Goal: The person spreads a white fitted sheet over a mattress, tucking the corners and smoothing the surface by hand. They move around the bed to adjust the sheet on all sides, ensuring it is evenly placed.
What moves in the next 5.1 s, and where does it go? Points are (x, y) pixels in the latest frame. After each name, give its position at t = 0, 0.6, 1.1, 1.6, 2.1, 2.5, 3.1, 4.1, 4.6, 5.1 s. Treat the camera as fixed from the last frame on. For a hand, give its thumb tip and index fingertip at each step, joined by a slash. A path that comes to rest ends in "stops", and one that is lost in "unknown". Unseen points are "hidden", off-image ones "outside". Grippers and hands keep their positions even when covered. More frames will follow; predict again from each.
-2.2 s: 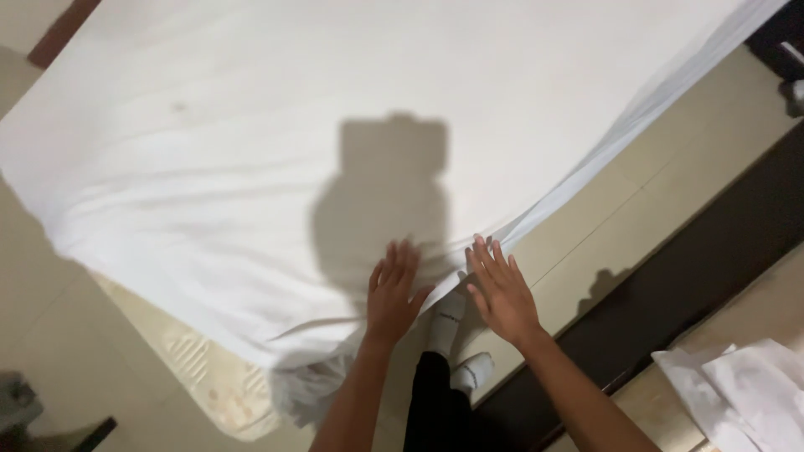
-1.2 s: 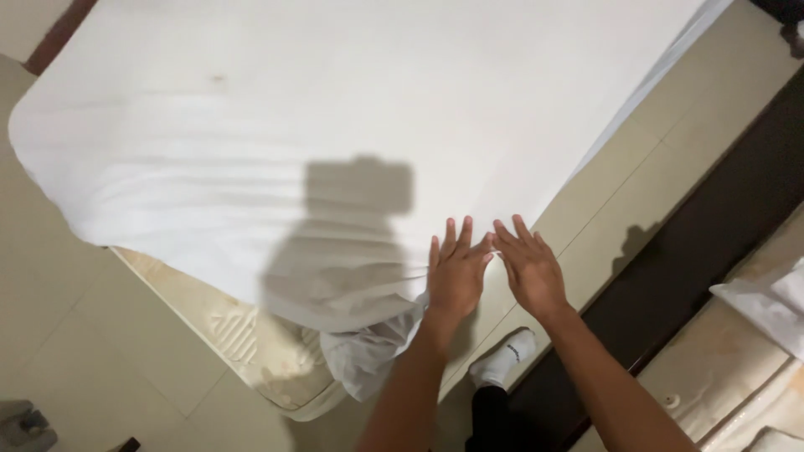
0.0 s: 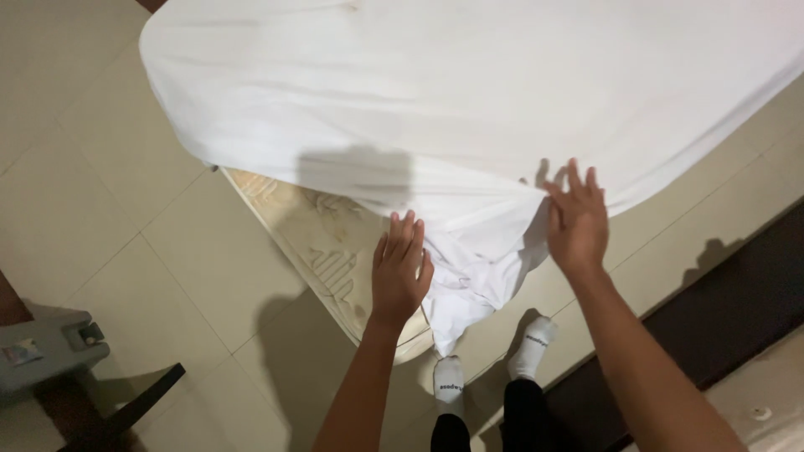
white bed sheet: (465, 94) (446, 104) (431, 118) (442, 139) (434, 170) (434, 186) (409, 168) (377, 160) (377, 159) (389, 194)
left hand: (423, 255)/(420, 221) (424, 241)/(415, 212) (421, 244)/(413, 217) (393, 297)/(405, 274) (387, 318)/(398, 287) (384, 315)/(393, 282) (380, 304)/(387, 272) (375, 305)/(376, 275) (376, 299)/(368, 265) (362, 311)/(352, 281)
right hand: (551, 203)/(543, 186) (426, 278)/(447, 218) (447, 268)/(437, 227) (434, 334)/(418, 291) (400, 348)/(411, 295) (394, 335)/(398, 294) (392, 325)/(400, 284) (389, 323)/(394, 285) (393, 314)/(396, 281) (404, 320)/(388, 294)

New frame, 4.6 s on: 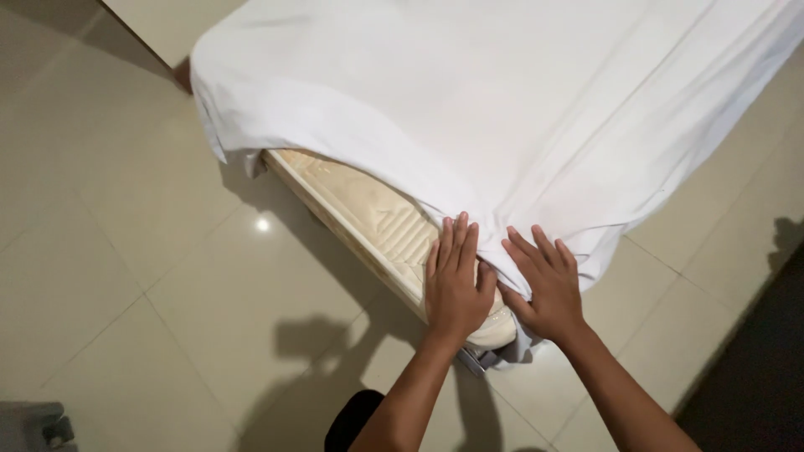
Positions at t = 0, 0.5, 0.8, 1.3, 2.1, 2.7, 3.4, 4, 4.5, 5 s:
white bed sheet: (484, 100) (526, 102) (536, 92) (536, 78) (550, 67) (563, 56) (560, 77) (538, 58) (554, 52) (562, 78)
left hand: (485, 264)/(473, 224) (481, 266)/(474, 224) (484, 285)/(490, 245) (489, 288)/(486, 244) (489, 293)/(490, 254) (484, 275)/(489, 246) (444, 294)/(445, 264) (492, 254)/(473, 202) (482, 243)/(485, 209) (479, 258)/(479, 245)
right hand: (501, 284)/(505, 241) (522, 283)/(509, 243) (548, 255)/(562, 219) (500, 278)/(525, 238) (536, 313)/(525, 292) (509, 286)/(504, 251) (491, 302)/(479, 284) (525, 251)/(526, 225) (498, 266)/(514, 230) (502, 296)/(496, 278)

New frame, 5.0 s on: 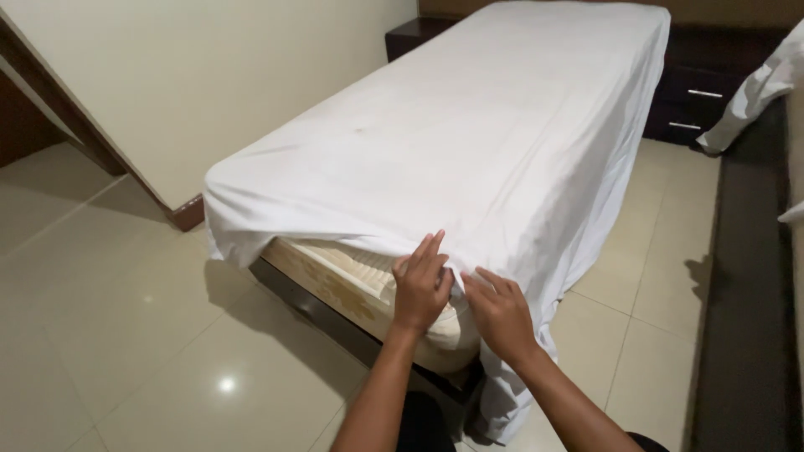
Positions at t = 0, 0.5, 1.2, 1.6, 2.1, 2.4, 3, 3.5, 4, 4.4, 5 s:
white bed sheet: (465, 138) (465, 134) (459, 131) (447, 138) (443, 150) (437, 158) (438, 157) (438, 157) (439, 144) (440, 147) (440, 156)
left hand: (448, 271)/(446, 261) (445, 280)/(446, 269) (440, 276)/(446, 267) (391, 332)/(399, 315) (410, 335)/(406, 306) (425, 319)/(414, 281) (415, 303)/(418, 292) (414, 303)/(417, 293) (419, 313)/(421, 301) (476, 305)/(472, 270) (483, 302)/(490, 265)
right hand: (472, 296)/(463, 280) (487, 294)/(469, 266) (473, 293)/(459, 271) (433, 346)/(416, 323) (426, 337)/(421, 288) (428, 328)/(423, 283) (436, 321)/(444, 274) (445, 298)/(437, 288) (455, 308)/(445, 297) (488, 312)/(485, 285) (491, 310)/(503, 271)

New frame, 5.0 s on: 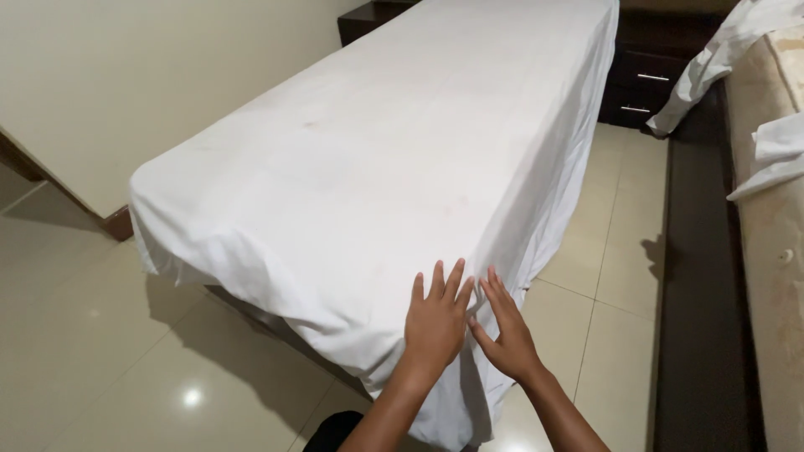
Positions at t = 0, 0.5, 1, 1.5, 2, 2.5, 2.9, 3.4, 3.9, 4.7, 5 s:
white bed sheet: (408, 157) (404, 159) (401, 157) (394, 166) (399, 170) (388, 167) (395, 161) (393, 152) (389, 149) stops
left hand: (462, 315)/(469, 276) (481, 308)/(487, 292) (486, 314)/(488, 301) (486, 315)/(486, 299) (414, 332)/(400, 287) (399, 305)/(408, 295) (402, 307)/(409, 294) (365, 350)/(361, 317) (350, 342)/(355, 322) (371, 341)/(355, 315) (373, 353)/(367, 310)
right hand: (471, 323)/(483, 280) (478, 312)/(489, 271) (501, 314)/(490, 291) (504, 316)/(493, 294) (485, 324)/(488, 291) (409, 329)/(406, 291) (422, 306)/(409, 295) (426, 307)/(417, 291) (408, 330)/(418, 284) (400, 293)/(372, 266) (397, 302)/(365, 288)

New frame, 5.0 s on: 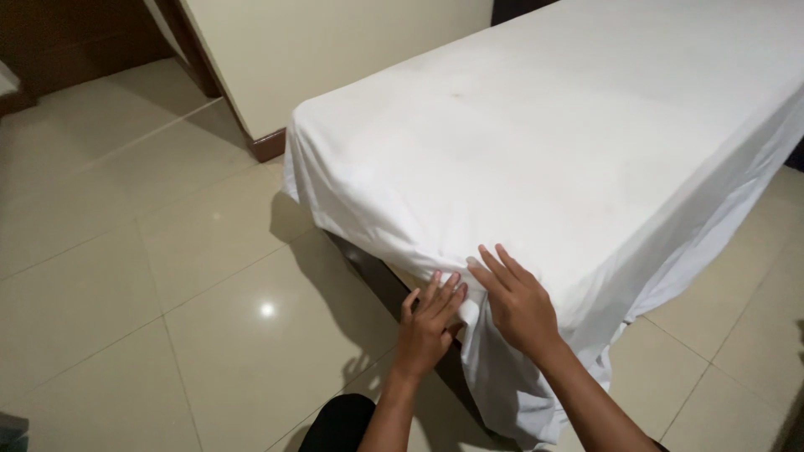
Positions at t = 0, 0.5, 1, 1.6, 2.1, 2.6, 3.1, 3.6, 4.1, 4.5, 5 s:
white bed sheet: (540, 138) (537, 145) (498, 149) (476, 157) (481, 161) (489, 162) (529, 162) (541, 171) (540, 166) (547, 168) (542, 175)
left hand: (455, 326)/(466, 285) (437, 317)/(454, 300) (385, 340)/(395, 325) (381, 352)/(384, 329) (364, 346)/(381, 328) (382, 324)/(387, 295) (483, 335)/(483, 291) (512, 331)/(516, 311) (518, 342)/(524, 331) (523, 350)/(526, 338) (559, 347)/(563, 312)
right hand: (497, 288)/(473, 264) (466, 327)/(466, 280) (468, 323)/(434, 292) (406, 354)/(388, 319) (418, 366)/(396, 338) (410, 388)/(392, 352) (512, 323)/(525, 275) (526, 334)/(519, 305) (537, 342)/(531, 320) (543, 353)/(536, 330) (573, 369)/(590, 329)

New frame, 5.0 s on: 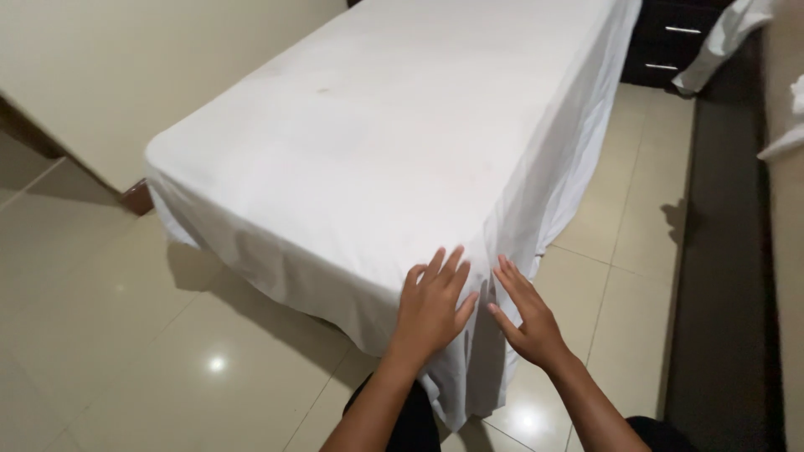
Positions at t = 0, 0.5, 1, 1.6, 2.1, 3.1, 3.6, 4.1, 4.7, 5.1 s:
white bed sheet: (408, 138) (405, 139) (411, 142) (413, 141) (414, 136) (406, 123) (418, 120) (412, 123) (409, 118) (412, 116)
left hand: (473, 295)/(467, 263) (466, 289)/(477, 257) (475, 289)/(479, 270) (479, 296)/(482, 280) (459, 305)/(456, 271) (411, 275)/(411, 261) (409, 275)/(411, 263) (387, 277)/(383, 243) (366, 264)/(372, 246) (370, 269)/(376, 252)
right hand: (492, 307)/(495, 267) (488, 309)/(501, 264) (478, 290)/(494, 254) (507, 302)/(503, 285) (509, 304)/(504, 288) (431, 281)/(419, 264) (434, 273)/(426, 262) (420, 299)/(421, 264) (404, 286)/(405, 257) (419, 279)/(415, 265)

